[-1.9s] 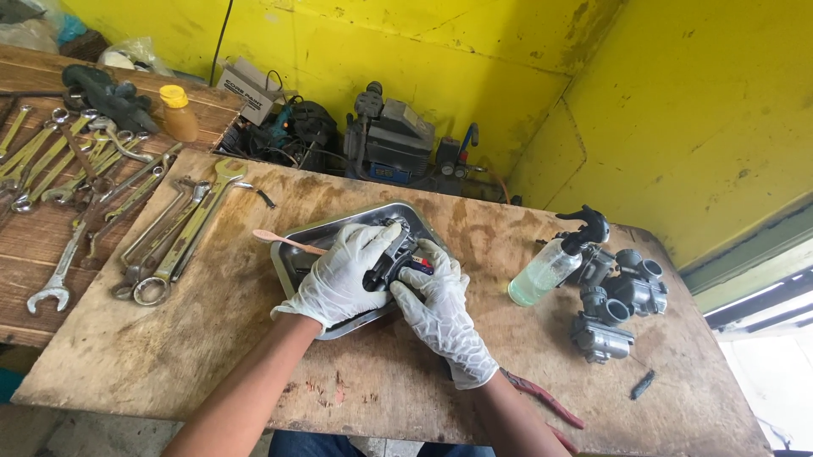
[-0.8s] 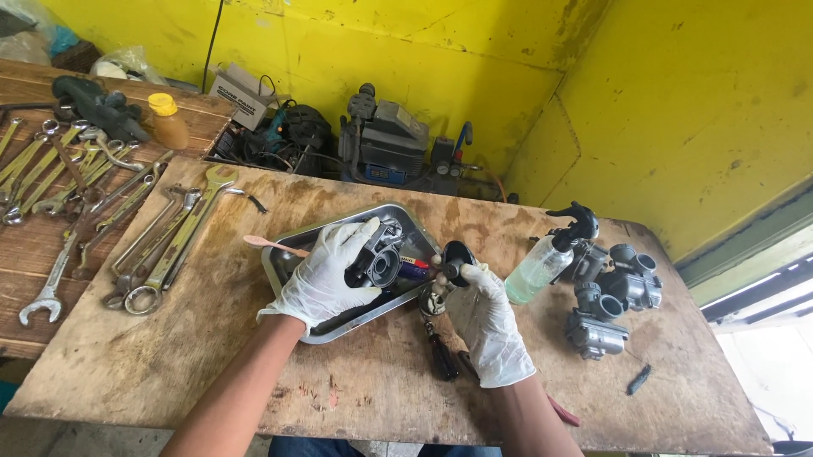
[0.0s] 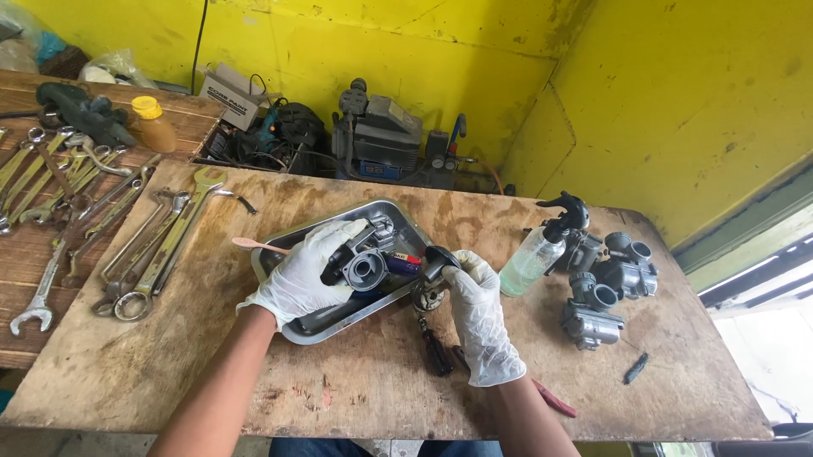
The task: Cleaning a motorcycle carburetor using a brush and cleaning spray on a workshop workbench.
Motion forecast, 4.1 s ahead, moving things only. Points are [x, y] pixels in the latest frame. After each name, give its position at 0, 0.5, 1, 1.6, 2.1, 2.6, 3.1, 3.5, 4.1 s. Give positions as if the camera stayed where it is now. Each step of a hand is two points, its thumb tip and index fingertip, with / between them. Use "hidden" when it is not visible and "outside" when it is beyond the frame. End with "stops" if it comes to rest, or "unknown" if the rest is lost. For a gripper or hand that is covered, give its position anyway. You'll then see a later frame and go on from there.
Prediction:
grey metal carburetor body: [358, 265] [351, 260] [339, 246] [336, 241] stops
black carburetor slide with diaphragm: [438, 264] [438, 263] [439, 259] [437, 256] [443, 251] [419, 244] [435, 247] [446, 249] [454, 237]
left hand: [355, 289]/[365, 223] [346, 287]/[359, 224] [335, 269]/[337, 208] [330, 270]/[332, 206] [328, 258]/[331, 206] [328, 250]/[331, 210] [333, 247]/[334, 213] stops
right hand: [442, 270]/[441, 261] [441, 267]/[441, 260] [444, 263]/[441, 258] [441, 262]/[436, 253] [438, 257]/[438, 247] [418, 240]/[416, 238] [447, 236]/[451, 231] [434, 237]/[442, 235] [454, 225]/[448, 209]

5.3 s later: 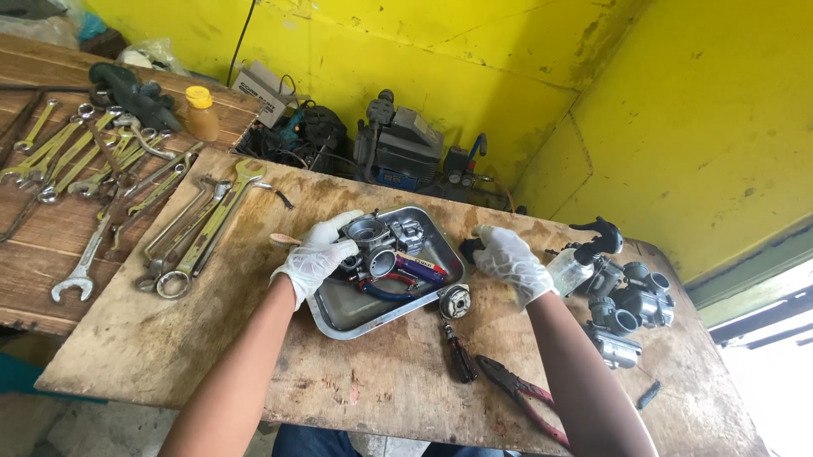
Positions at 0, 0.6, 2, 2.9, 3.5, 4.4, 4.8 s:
clear spray bottle with black trigger: [569, 269] [569, 269] [569, 269] [569, 269] [569, 269] [516, 309] [482, 331]
right hand: [470, 253]/[471, 240] [488, 242]/[487, 225] [390, 291]/[388, 268] [387, 286]/[395, 273] [615, 242]/[647, 218] [463, 258]/[465, 249] [379, 271]/[391, 276]

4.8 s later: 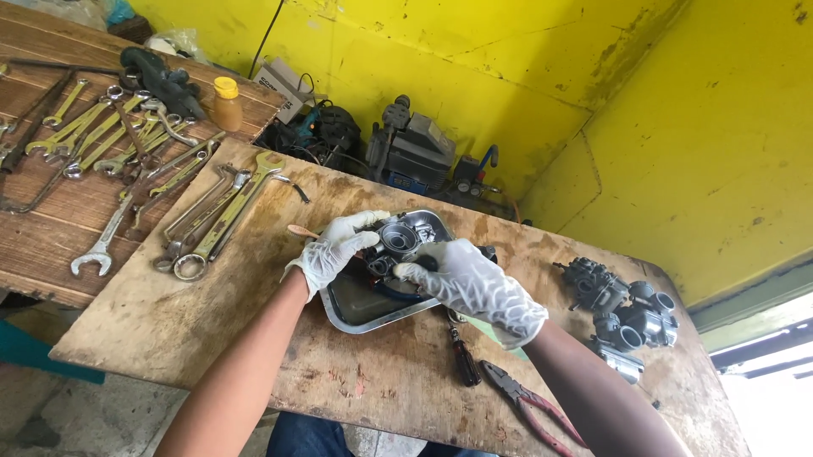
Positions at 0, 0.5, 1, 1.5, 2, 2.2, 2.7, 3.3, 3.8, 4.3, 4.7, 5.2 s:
clear spray bottle with black trigger: [489, 333] [480, 331] [481, 334] [468, 331] [452, 317] [446, 334] [452, 342] [475, 341] [483, 339] [483, 341] [508, 349] [508, 341]
left hand: [380, 236]/[384, 213] [382, 236]/[388, 212] [382, 237]/[387, 214] [386, 241]/[388, 213] [383, 242]/[388, 216] [383, 242]/[388, 215] [378, 244]/[385, 211] [393, 258]/[387, 216] stops
right hand: [395, 265]/[405, 272] [386, 266]/[400, 271] [385, 262]/[402, 269] [417, 256]/[420, 261] [499, 245]/[482, 253] [473, 275]/[462, 278] [441, 294]/[442, 273] [409, 281]/[423, 273] [419, 273]/[424, 264] [413, 271]/[415, 279] [429, 294]/[444, 284] [440, 306]/[449, 284]

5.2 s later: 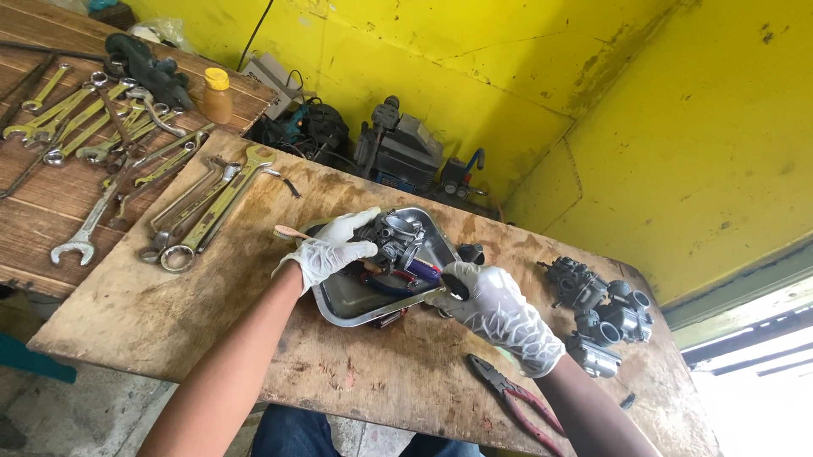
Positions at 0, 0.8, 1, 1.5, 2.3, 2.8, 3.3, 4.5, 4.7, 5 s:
grey metal carburetor body: [391, 241] [395, 241] [400, 247] [402, 255] [402, 254] [402, 255] stops
clear spray bottle with black trigger: [495, 336] [500, 326] [506, 324] [501, 332] [503, 337] [501, 336] [514, 340] [482, 323] [481, 322] [497, 329]
left hand: [380, 252]/[380, 213] [381, 260]/[383, 212] [384, 263]/[394, 217] [386, 265]/[403, 224] [390, 268]/[404, 224] [384, 268]/[401, 226] [385, 264]/[401, 224] [385, 266]/[403, 224] [388, 268]/[406, 226] [394, 275]/[407, 235]
right hand: [431, 301]/[441, 279] [429, 272]/[442, 263] [430, 258]/[441, 252] [421, 272]/[430, 260] [420, 267]/[429, 266] [418, 271]/[432, 272] [430, 266]/[447, 273] [424, 244]/[430, 254] [416, 243]/[427, 253] [431, 247]/[442, 262]

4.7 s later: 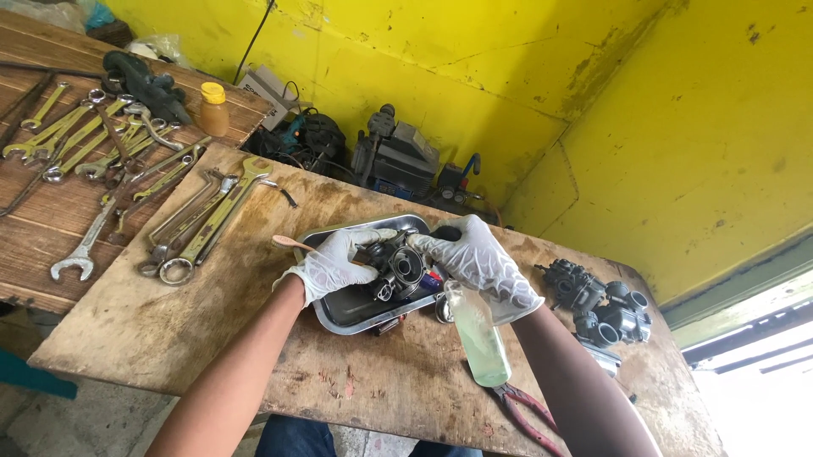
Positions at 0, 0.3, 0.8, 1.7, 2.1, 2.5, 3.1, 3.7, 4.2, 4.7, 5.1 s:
grey metal carburetor body: [398, 265] [397, 269] [395, 276] [393, 281] stops
clear spray bottle with black trigger: [476, 328] [492, 334] [495, 342] [490, 343] [519, 312] [525, 319] [521, 323] [528, 323] [515, 327] [506, 333] [510, 342]
right hand: [409, 251]/[421, 260] [425, 254]/[436, 268] [422, 260]/[439, 276] [426, 262]/[441, 269] [509, 244]/[526, 239] [497, 290]/[516, 260] [491, 331]/[517, 272] [495, 321]/[519, 295] [480, 336]/[484, 283] [474, 327]/[454, 282] [470, 338]/[456, 307]

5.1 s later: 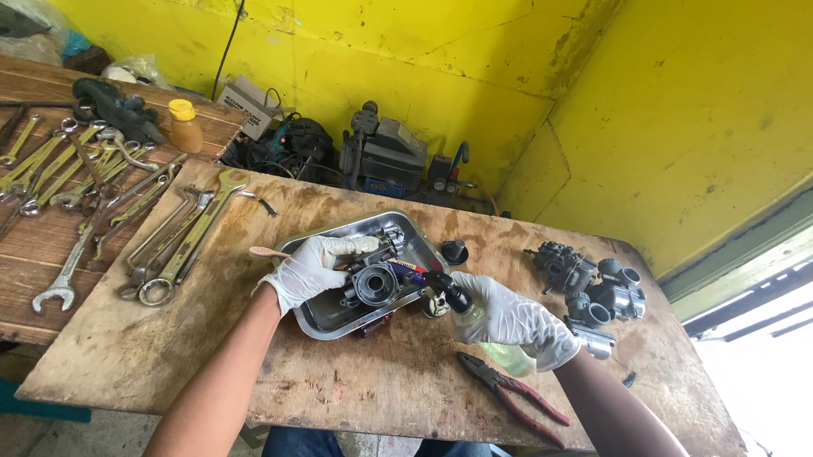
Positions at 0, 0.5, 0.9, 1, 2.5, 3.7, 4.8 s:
grey metal carburetor body: [371, 282] [379, 275] [379, 275] [379, 277] [380, 273] [371, 259] [355, 254]
clear spray bottle with black trigger: [489, 331] [501, 344] [488, 350] [479, 349] [486, 349] [458, 348] [465, 343]
left hand: [365, 282]/[375, 244] [360, 285]/[382, 242] [364, 283]/[380, 243] [365, 284]/[381, 243] [378, 317]/[384, 239] [372, 243]/[373, 229] [367, 227]/[345, 226]
right hand: [449, 331]/[432, 301] [460, 335]/[457, 310] [444, 341]/[427, 311] [436, 338]/[421, 309] [432, 337]/[429, 307] [412, 348]/[393, 313] [419, 337]/[411, 308]

